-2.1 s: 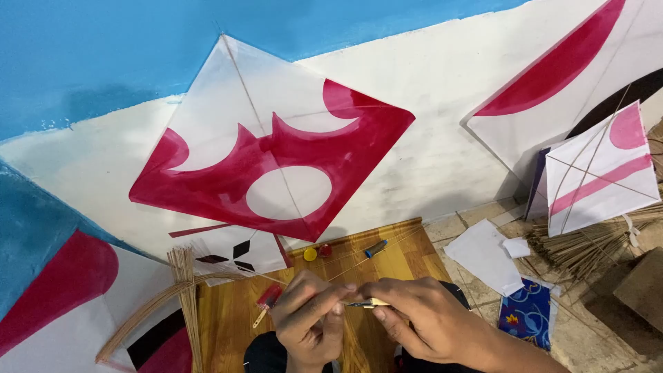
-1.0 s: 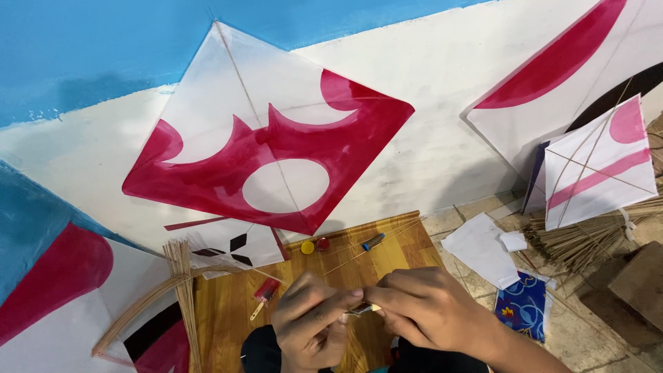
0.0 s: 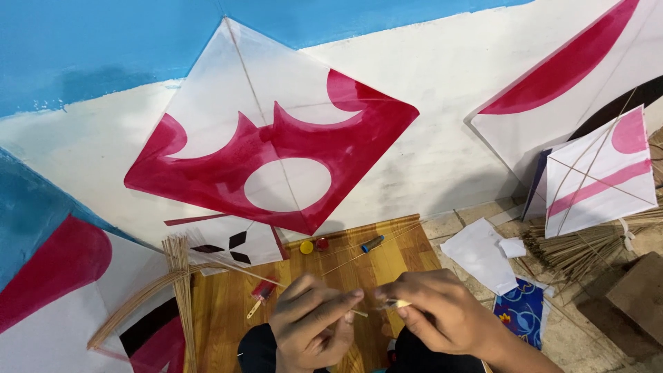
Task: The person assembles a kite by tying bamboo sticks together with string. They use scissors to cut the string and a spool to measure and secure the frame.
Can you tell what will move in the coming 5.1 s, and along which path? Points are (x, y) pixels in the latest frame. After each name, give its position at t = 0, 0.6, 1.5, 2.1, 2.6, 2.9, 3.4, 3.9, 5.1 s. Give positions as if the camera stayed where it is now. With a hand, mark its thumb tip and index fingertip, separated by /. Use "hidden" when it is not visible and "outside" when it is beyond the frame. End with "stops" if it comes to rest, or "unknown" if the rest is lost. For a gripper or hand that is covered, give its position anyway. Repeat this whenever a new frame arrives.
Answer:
utility knife: (398, 304) (390, 294) (381, 303) (385, 307) (386, 308) (384, 308) (379, 305) stops
bamboo spine stick: (282, 286) (272, 289) (286, 286) (299, 295) (302, 297) (302, 300) (304, 307) (284, 308) (271, 306)
left hand: (351, 304)/(359, 289) (351, 298)/(354, 295) (351, 295)/(348, 293) (358, 301)/(357, 297) (360, 302)/(359, 300) (363, 303)/(360, 300) (366, 306)/(364, 302) stops
right hand: (398, 307)/(380, 294) (389, 301)/(376, 292) (378, 311)/(367, 295) (380, 315)/(369, 299) (379, 316)/(368, 300) (380, 315)/(369, 299) (380, 313)/(377, 305) (383, 313)/(378, 305) (386, 310)/(381, 302)

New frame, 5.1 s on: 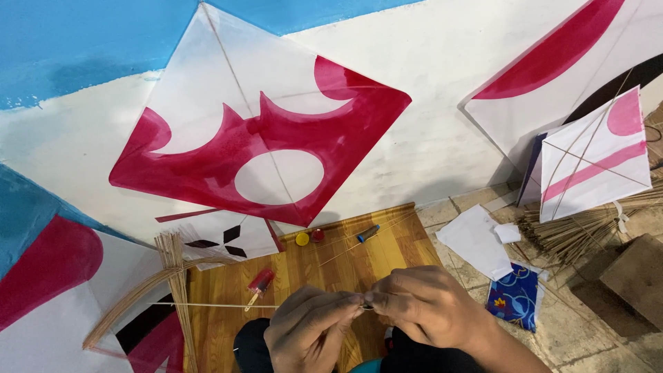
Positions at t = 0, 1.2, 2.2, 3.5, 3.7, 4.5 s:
utility knife: (370, 305) (402, 252) (389, 298) (398, 297) (387, 309) (383, 299)
bamboo spine stick: (259, 307) (247, 287) (218, 223) (296, 238) (292, 242) (292, 328)
left hand: (359, 302)/(355, 299) (355, 276)/(343, 264) (178, 205)/(155, 187) (305, 245)/(305, 241) (299, 249)/(298, 244) (267, 322)/(277, 336)
right hand: (378, 306)/(372, 298) (370, 277)/(366, 262) (374, 300)/(375, 312) (394, 300)/(394, 303) (387, 315)/(385, 311) (371, 253)/(367, 241)

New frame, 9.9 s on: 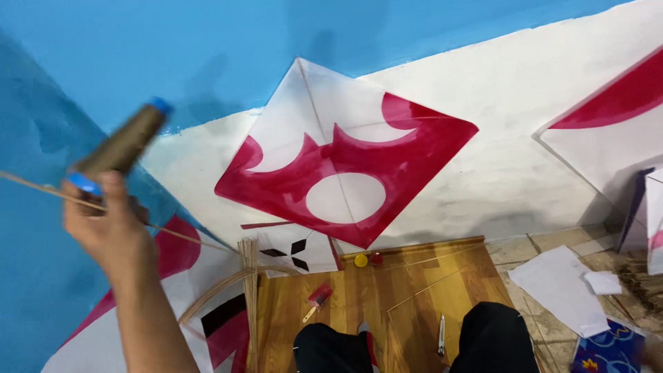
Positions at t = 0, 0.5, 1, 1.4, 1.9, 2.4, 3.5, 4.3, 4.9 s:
thread spool with blue ends: (120, 148) (301, 196) (353, 230) (346, 223) (338, 226) (348, 251) (358, 247) (197, 168) (345, 177)
bamboo spine stick: (109, 210) (244, 231) (284, 241) (284, 236) (284, 239) (293, 251) hidden (170, 205) (298, 203)
left hand: (107, 171)/(102, 180) (295, 222)/(272, 196) (336, 255)/(330, 222) (325, 247)/(323, 217) (324, 243)/(318, 222) (330, 267)/(327, 236) (337, 261)/(339, 236) (199, 183)/(174, 181) (335, 197)/(318, 175)
right hand: (596, 279)/(605, 258) (346, 217)/(330, 220) (370, 235)/(353, 228) (373, 238)/(357, 228) (353, 270)/(351, 277) (364, 220)/(352, 225) (367, 203)/(362, 207) (590, 296)/(581, 290) (332, 204)/(331, 181)

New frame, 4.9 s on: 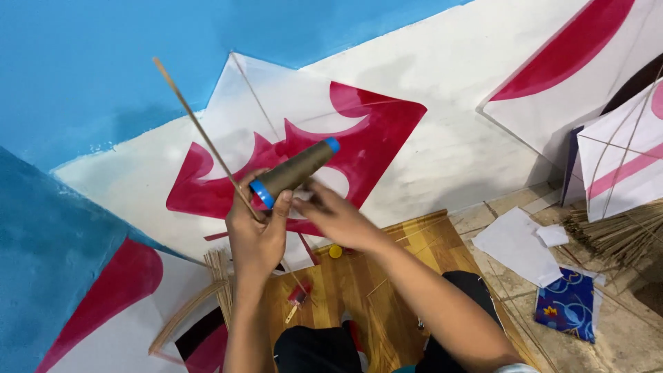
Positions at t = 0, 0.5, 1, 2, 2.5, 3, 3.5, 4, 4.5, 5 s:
thread spool with blue ends: (294, 172) (327, 207) (341, 185) (336, 195) (319, 190) (340, 188) (393, 275) (396, 296) stops
bamboo spine stick: (249, 205) (277, 224) (292, 200) (304, 210) (290, 216) (293, 222) (310, 234) (337, 235) (344, 241) (345, 241)
left hand: (287, 194)/(266, 173) (304, 223)/(307, 202) (321, 203)/(321, 186) (329, 207)/(326, 195) (310, 208)/(304, 194) (302, 223)/(290, 213) (312, 234)/(310, 233) (338, 237)/(338, 237) (343, 240)/(343, 241) (345, 236)/(342, 234)
right hand: (285, 201)/(283, 177) (328, 176)/(324, 184) (345, 183)/(342, 180) (354, 185)/(345, 191) (360, 208)/(362, 175) (350, 196)/(349, 183) (399, 283)/(397, 278) (398, 302)/(396, 295) (407, 312)/(413, 297) (498, 274)/(508, 277)

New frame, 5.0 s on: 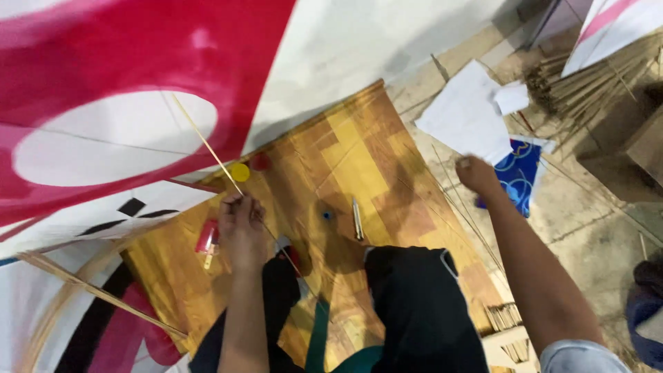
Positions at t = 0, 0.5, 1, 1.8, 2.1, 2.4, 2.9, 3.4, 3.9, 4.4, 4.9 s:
bamboo spine stick: (251, 207) (285, 192) (296, 191) (218, 321) outside outside outside outside hidden outside hidden
long thin bamboo cross stick: hidden (458, 238) (460, 232) (473, 193) outside outside outside hidden hidden hidden hidden
left hand: (248, 198)/(241, 198) (285, 186)/(281, 184) (294, 185)/(292, 183) (216, 320)/(209, 310) outside outside outside outside unknown
right hand: (455, 164)/(462, 161) (456, 249)/(458, 238) (460, 236)/(468, 226) (492, 198)/(483, 182) outside outside outside unknown

